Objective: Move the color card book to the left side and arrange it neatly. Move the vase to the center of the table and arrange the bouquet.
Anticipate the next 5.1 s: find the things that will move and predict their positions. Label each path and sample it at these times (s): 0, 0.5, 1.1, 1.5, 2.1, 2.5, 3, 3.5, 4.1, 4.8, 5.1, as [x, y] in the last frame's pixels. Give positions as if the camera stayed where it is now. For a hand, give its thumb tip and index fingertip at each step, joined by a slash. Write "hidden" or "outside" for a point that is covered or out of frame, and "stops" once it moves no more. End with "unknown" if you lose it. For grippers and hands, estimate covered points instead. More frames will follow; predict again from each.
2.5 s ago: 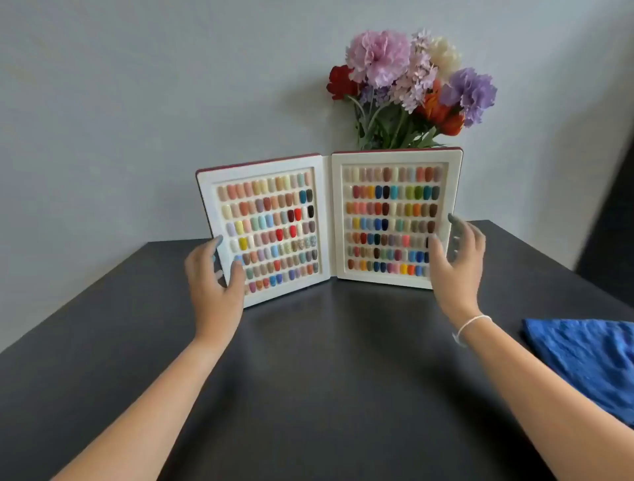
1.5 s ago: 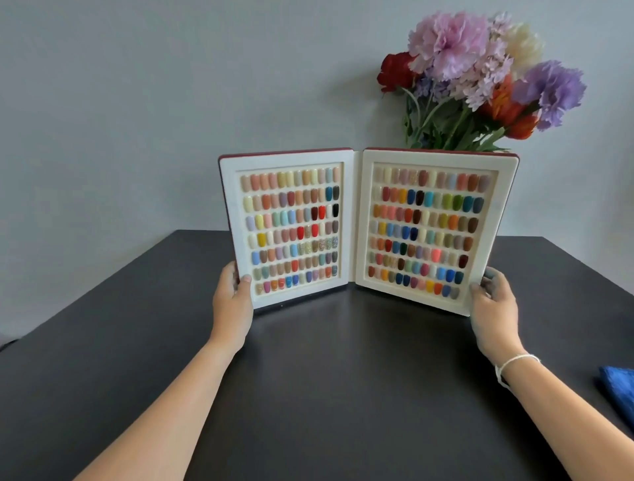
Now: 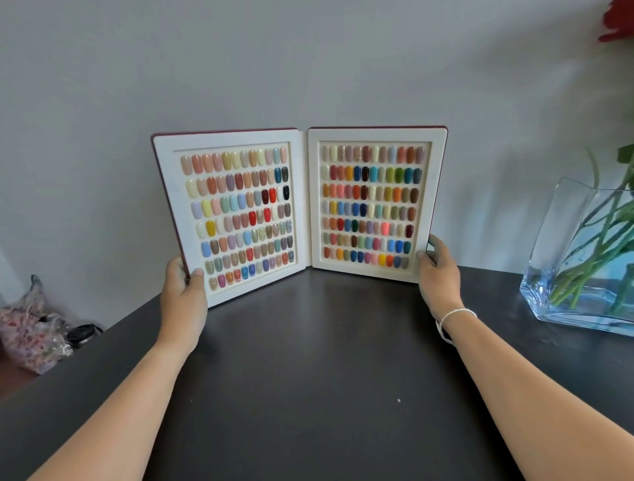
bouquet of mixed flowers: [622, 169] [622, 169] [622, 169] [622, 169] [622, 169] outside outside outside outside outside outside
left hand: [200, 266]/[199, 256] [199, 267]/[191, 252] [225, 311]/[210, 277] [388, 315]/[384, 276] outside outside outside/[631, 90] [571, 136]/[582, 138] [577, 137]/[582, 140] [572, 139]/[580, 142] [576, 143]/[581, 148]
right hand: [423, 251]/[426, 234] [432, 256]/[441, 236] [555, 329]/[558, 298] outside outside outside outside outside outside outside outside

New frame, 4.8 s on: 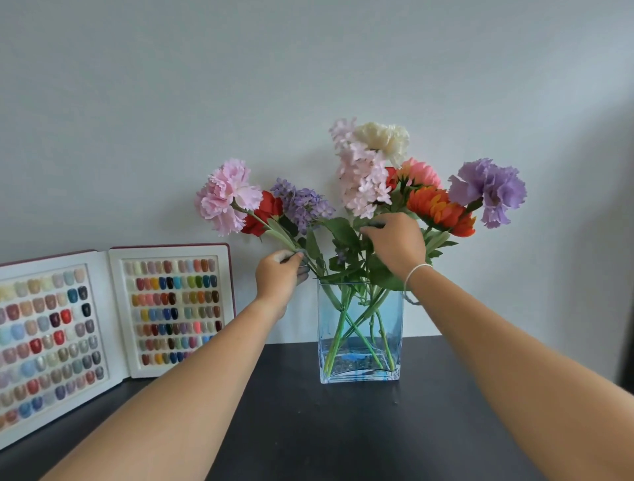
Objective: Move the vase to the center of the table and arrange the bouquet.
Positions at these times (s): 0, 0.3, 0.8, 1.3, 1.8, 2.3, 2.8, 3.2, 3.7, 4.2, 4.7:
left hand: [298, 253]/[305, 254] [300, 256]/[307, 258] [303, 253]/[309, 262] [294, 262]/[299, 263] [330, 275]/[322, 277] [314, 287]/[309, 281] [326, 282]/[322, 282] [316, 274]/[311, 283] [358, 366]/[358, 366] outside outside
right hand: [362, 226]/[361, 235] [378, 236]/[401, 249] [359, 223]/[355, 221] [352, 233]/[349, 231] [408, 265]/[417, 286] [418, 290]/[417, 296] [410, 294]/[409, 304] [430, 290]/[423, 303] [543, 438]/[542, 437] outside outside

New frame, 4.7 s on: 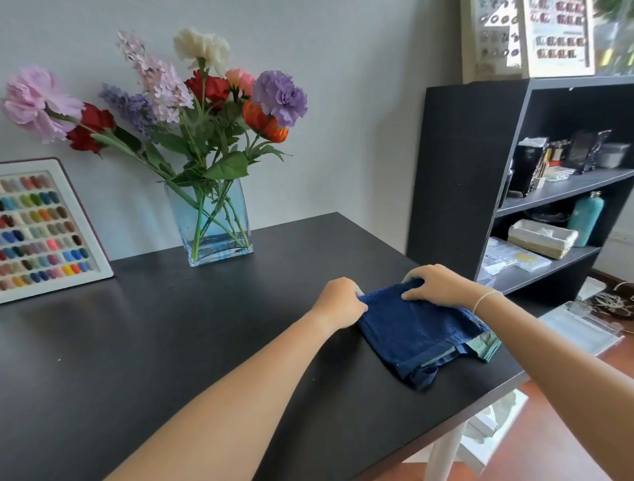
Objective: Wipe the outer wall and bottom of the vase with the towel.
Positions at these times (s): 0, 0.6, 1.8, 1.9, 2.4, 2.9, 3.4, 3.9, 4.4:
rectangular blue glass vase: [212, 219] [212, 219] [211, 219] [211, 220] [204, 229] [202, 228] [205, 227] stops
bouquet of mixed flowers: [183, 109] [183, 109] [181, 112] [178, 111] [166, 111] [168, 128] [176, 131] [181, 136] [184, 136]
blue towel: [421, 332] [324, 283] [255, 258] [254, 259] [216, 251] [209, 247] [214, 244] [232, 234] [238, 234]
left hand: [361, 304]/[363, 308] [277, 237]/[283, 232] [169, 202]/[183, 203] [170, 203]/[182, 203] [188, 222]/[185, 215] [187, 225]/[187, 213] [185, 226]/[188, 212] [186, 228]/[188, 215] [188, 229]/[192, 216]
right hand: [400, 296]/[401, 291] [329, 250]/[320, 254] [259, 227]/[257, 232] [260, 227]/[258, 233] [211, 227]/[216, 206] [206, 216]/[217, 193] [216, 215]/[223, 194] [237, 197]/[239, 183] [245, 196]/[244, 188]

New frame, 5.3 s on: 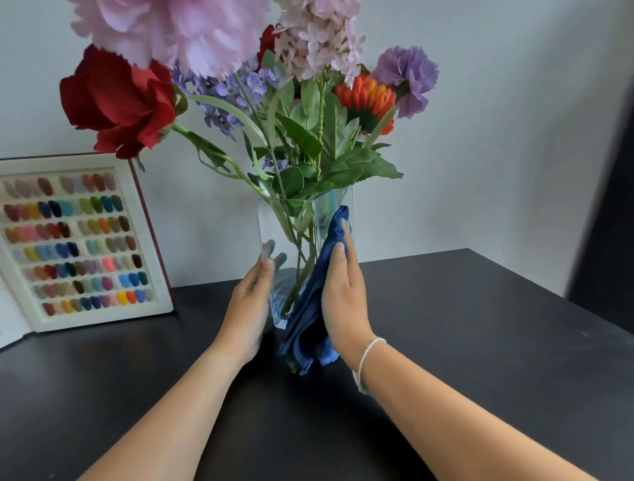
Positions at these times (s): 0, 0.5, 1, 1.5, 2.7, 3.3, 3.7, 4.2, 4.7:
bouquet of mixed flowers: [287, 99] [283, 102] [283, 103] [278, 104] [281, 122] [281, 128] [281, 121] [277, 116] [277, 110]
blue towel: [315, 303] [329, 309] [338, 311] [364, 377] [391, 385] [391, 323] [396, 371] [328, 302] [339, 336]
right hand: [338, 245]/[339, 218] [350, 258]/[347, 250] [340, 257]/[341, 256] [340, 318]/[322, 298] [336, 342]/[308, 320] [364, 296]/[345, 284] [347, 332]/[316, 323] [332, 259]/[323, 224] [344, 285]/[322, 256]

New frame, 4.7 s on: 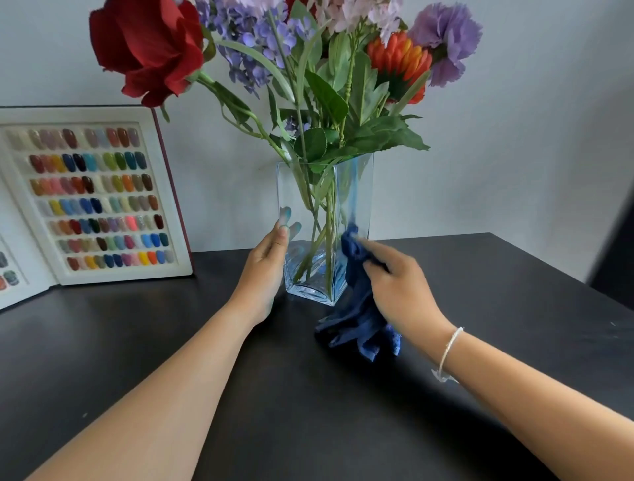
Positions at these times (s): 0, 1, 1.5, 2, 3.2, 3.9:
blue towel: [361, 307] [365, 278] [400, 336] [435, 293] [447, 335] [447, 335]
left hand: [290, 224]/[298, 208] [288, 222]/[295, 206] [285, 224]/[292, 209] [286, 224]/[292, 211] [336, 245]/[273, 199] [313, 241]/[265, 197]
right hand: [369, 257]/[348, 226] [367, 222]/[353, 191] [381, 287]/[340, 284] [385, 272]/[355, 259] [391, 292]/[360, 264] [361, 233]/[363, 219]

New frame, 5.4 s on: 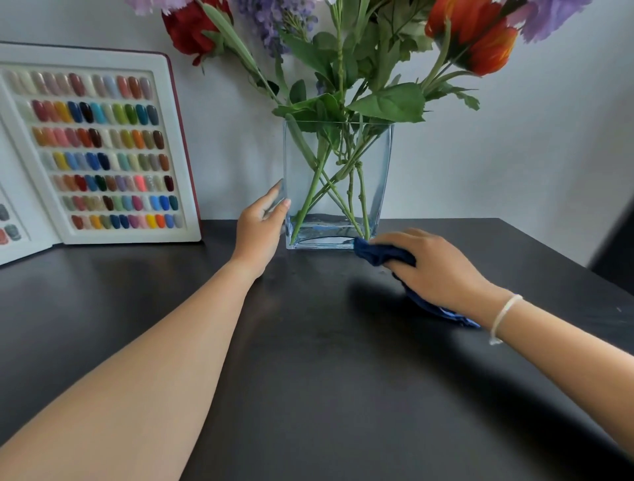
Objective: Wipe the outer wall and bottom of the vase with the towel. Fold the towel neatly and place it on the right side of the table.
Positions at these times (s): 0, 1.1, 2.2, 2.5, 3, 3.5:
rectangular blue glass vase: [336, 185] [345, 169] stops
bouquet of mixed flowers: [347, 45] [341, 21] stops
blue towel: [406, 278] [428, 272] [570, 418] [607, 380] outside outside
left hand: [287, 199]/[279, 179] [283, 203]/[279, 179] [486, 264]/[496, 251] [606, 192]/outside outside outside
right hand: [385, 259]/[365, 237] [399, 250]/[384, 242] [587, 316]/[566, 334] outside outside outside

